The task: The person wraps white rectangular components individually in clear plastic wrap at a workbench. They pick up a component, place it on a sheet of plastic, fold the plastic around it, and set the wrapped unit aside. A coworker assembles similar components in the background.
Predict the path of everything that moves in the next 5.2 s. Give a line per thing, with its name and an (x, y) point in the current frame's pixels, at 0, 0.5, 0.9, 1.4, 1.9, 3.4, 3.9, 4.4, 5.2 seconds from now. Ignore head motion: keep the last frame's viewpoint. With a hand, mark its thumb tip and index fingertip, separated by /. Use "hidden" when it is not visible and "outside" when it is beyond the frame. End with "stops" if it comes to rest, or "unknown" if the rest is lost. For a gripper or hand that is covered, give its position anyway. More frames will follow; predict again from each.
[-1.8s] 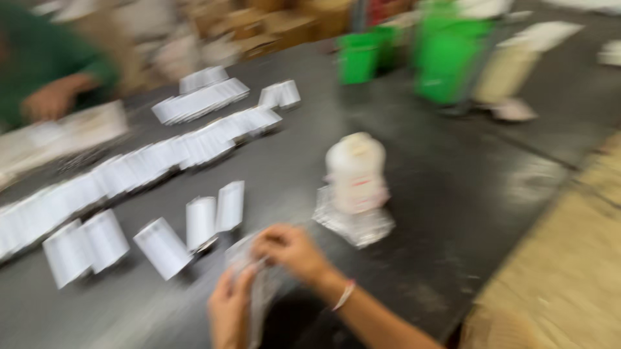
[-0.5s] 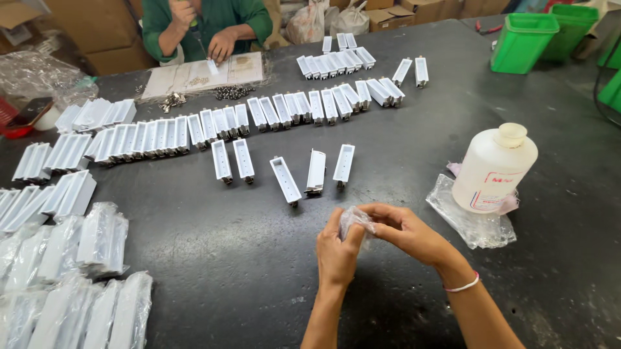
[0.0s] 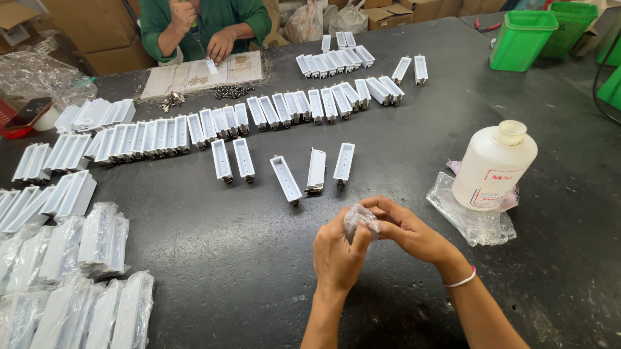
white rectangular component wrapped in plastic: (358, 227) (360, 224) (359, 226) (359, 232) (361, 232) (366, 230) (359, 226) (355, 208) (84, 306)
left hand: (362, 221)/(363, 218) (368, 225)/(359, 219) (365, 225)/(360, 225) (367, 230)/(361, 219) (366, 232)/(361, 222) (378, 236)/(358, 216) (372, 227)/(348, 213) (368, 215)/(339, 202) (122, 275)/(95, 268)
right hand: (374, 225)/(360, 207) (374, 222)/(360, 208) (371, 228)/(361, 208) (370, 229)/(366, 220) (379, 228)/(376, 225) (373, 217)/(370, 206) (371, 215)/(366, 216) (389, 205)/(372, 191) (385, 202)/(376, 197)

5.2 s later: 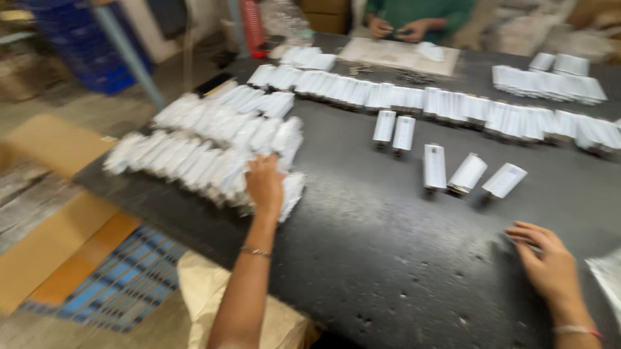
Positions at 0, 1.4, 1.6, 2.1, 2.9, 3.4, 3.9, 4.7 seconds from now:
clear plastic sheet: (607, 281) (607, 281) (607, 281) outside (589, 265) (571, 237) (478, 227) (439, 237)
left hand: (285, 170)/(275, 156) (507, 254)/(499, 222) (611, 336)/(620, 290) (599, 286)/(591, 287) (545, 244)/(551, 259) (520, 226)/(533, 239) (444, 195)/(443, 204) (421, 193)/(407, 198)
right hand: (518, 240)/(510, 230) outside outside outside outside outside outside (488, 237)/(483, 240)

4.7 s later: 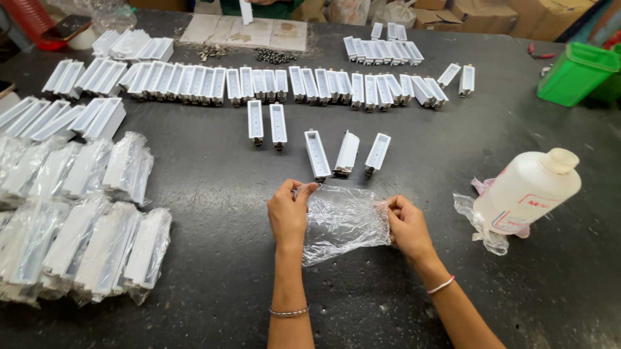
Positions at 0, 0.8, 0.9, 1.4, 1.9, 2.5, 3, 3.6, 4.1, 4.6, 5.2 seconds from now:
clear plastic sheet: (344, 223) (329, 227) (328, 226) (312, 215) (304, 206) (295, 214) (295, 214) (341, 229) (336, 235) (336, 239) (331, 243)
white rectangular component: (377, 153) (377, 153) (377, 153) (377, 153) (377, 153) (380, 180) (372, 221) (351, 215) (341, 222) (339, 231) (325, 241)
left hand: (316, 186)/(304, 194) (291, 194)/(283, 195) (284, 187)/(277, 189) (365, 232)/(353, 206) (337, 211)/(344, 208) (333, 207)/(340, 191) (339, 205)/(350, 190) (381, 231)/(385, 206) (382, 237)/(390, 219) (309, 200)/(293, 193) (300, 200)/(298, 204)
right hand: (382, 207)/(379, 211) (345, 244)/(351, 197) (345, 245)/(352, 198) (357, 246)/(358, 199) (372, 176)/(382, 156) (393, 190)/(396, 190) (400, 214)/(397, 223) (387, 237)/(385, 234) (382, 247)/(375, 241) (369, 250)/(360, 242) (355, 259)/(350, 251)

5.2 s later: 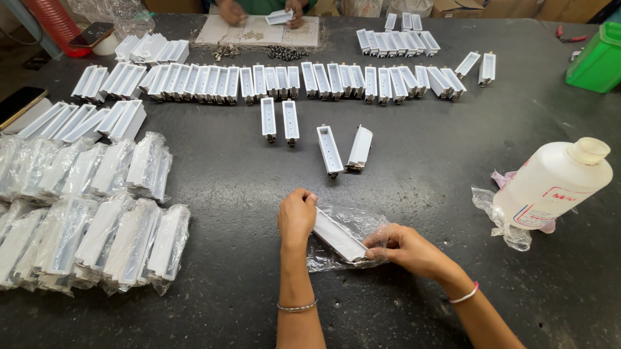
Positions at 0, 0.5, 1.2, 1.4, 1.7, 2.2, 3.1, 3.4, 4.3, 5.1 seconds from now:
clear plastic sheet: (345, 238) (345, 238) (366, 231) (367, 232) (377, 240) (377, 221) (382, 219) (381, 230) (386, 235) (385, 203)
white rectangular component: (339, 237) (337, 237) (365, 232) (365, 235) (373, 241) (380, 228) (386, 225) (381, 237) (385, 243) (384, 208)
left hand: (313, 195)/(311, 199) (345, 236)/(336, 207) (369, 217)/(341, 201) (372, 219)/(346, 211) (383, 220)/(372, 216) (396, 201)/(378, 196) (388, 208)/(381, 207) (392, 203)/(386, 196) (406, 216)/(386, 195) (401, 197)/(391, 192)
right hand: (369, 254)/(364, 247) (367, 257)/(359, 250) (425, 199)/(421, 200) (412, 217)/(405, 226) (399, 221)/(394, 213) (397, 219)/(388, 206) (404, 214)/(393, 204) (400, 224)/(389, 211) (406, 227)/(393, 212) (413, 201)/(411, 195)

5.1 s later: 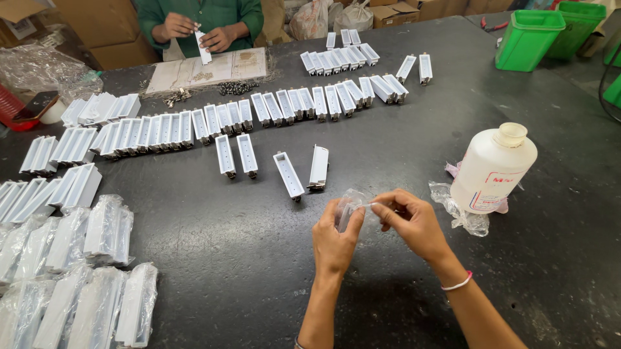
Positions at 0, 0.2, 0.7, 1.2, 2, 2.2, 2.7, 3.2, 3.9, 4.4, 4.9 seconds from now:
clear plastic sheet: (351, 215) (356, 216) (354, 211) (361, 215) (365, 219) (364, 219) (370, 217) (373, 218) (370, 222) (362, 223) (367, 221)
white rectangular component: (347, 222) (351, 222) (350, 219) (358, 221) (361, 226) (360, 226) (367, 222) (372, 221) (369, 225) (360, 227) (365, 225)
left hand: (361, 208)/(353, 204) (358, 213)/(356, 203) (357, 212)/(353, 201) (369, 216)/(353, 204) (374, 222)/(354, 211) (373, 221)/(354, 212) (382, 215)/(374, 205) (377, 218)/(370, 213) (377, 218)/(372, 197) (373, 216)/(368, 205) (380, 220)/(372, 214)
right hand: (374, 209)/(372, 204) (378, 206)/(383, 209) (383, 207)/(371, 203) (374, 216)/(367, 197) (379, 217)/(367, 204) (379, 216)/(370, 209) (383, 216)/(384, 203) (377, 218)/(382, 208) (378, 218)/(381, 214) (387, 230)/(376, 221) (386, 226)/(384, 217)

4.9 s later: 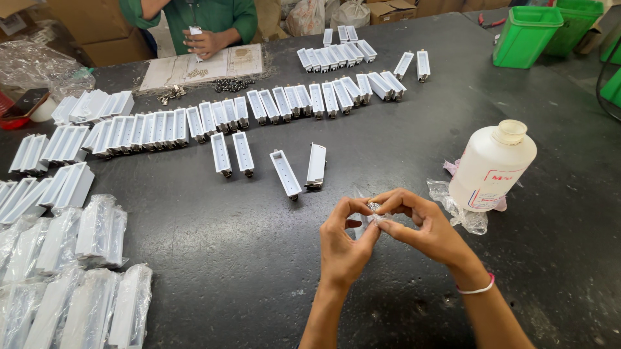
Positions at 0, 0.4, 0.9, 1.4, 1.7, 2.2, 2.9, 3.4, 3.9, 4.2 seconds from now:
clear plastic sheet: (366, 220) (367, 224) (365, 225) (367, 226) (360, 222) (369, 193) (15, 262) outside outside hidden
white rectangular component: (364, 224) (367, 227) (365, 228) (367, 228) (360, 224) (368, 195) (14, 264) outside outside hidden
left hand: (379, 219)/(370, 213) (364, 226)/(365, 216) (371, 219)/(365, 211) (363, 217)/(365, 211) (356, 222)/(352, 196) (379, 212)/(354, 185) (42, 268)/outside outside (8, 273)/outside (216, 213)/(204, 190)
right hand: (385, 225)/(383, 216) (381, 225)/(374, 212) (374, 226)/(372, 211) (380, 222)/(370, 216) (368, 231)/(360, 210) (393, 156)/(394, 139) (371, 168)/(371, 168) (377, 171)/(375, 172) (387, 184)/(384, 184) (391, 195)/(386, 192)

